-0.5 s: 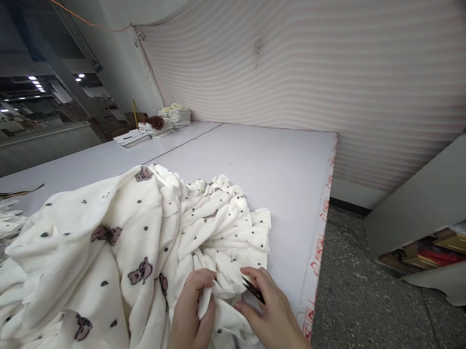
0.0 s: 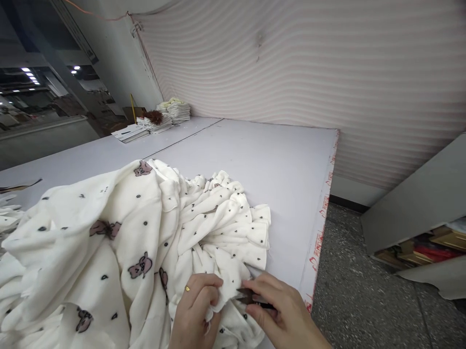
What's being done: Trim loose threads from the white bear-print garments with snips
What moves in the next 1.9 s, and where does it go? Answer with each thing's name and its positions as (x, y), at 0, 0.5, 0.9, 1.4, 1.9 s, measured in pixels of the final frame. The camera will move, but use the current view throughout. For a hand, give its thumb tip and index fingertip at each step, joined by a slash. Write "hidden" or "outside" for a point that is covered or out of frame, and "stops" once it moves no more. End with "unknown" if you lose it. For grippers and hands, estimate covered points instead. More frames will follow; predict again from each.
black thread snips: (255, 299) (254, 301) (250, 278) (244, 273) (248, 276)
left hand: (211, 301)/(214, 312) (214, 301)/(218, 317) (227, 279)/(225, 280) (231, 277)/(228, 273) (230, 271)/(227, 267)
right hand: (248, 304)/(238, 287) (245, 302)/(235, 301) (243, 276)/(238, 272) (235, 263)/(234, 277) (236, 276)/(233, 271)

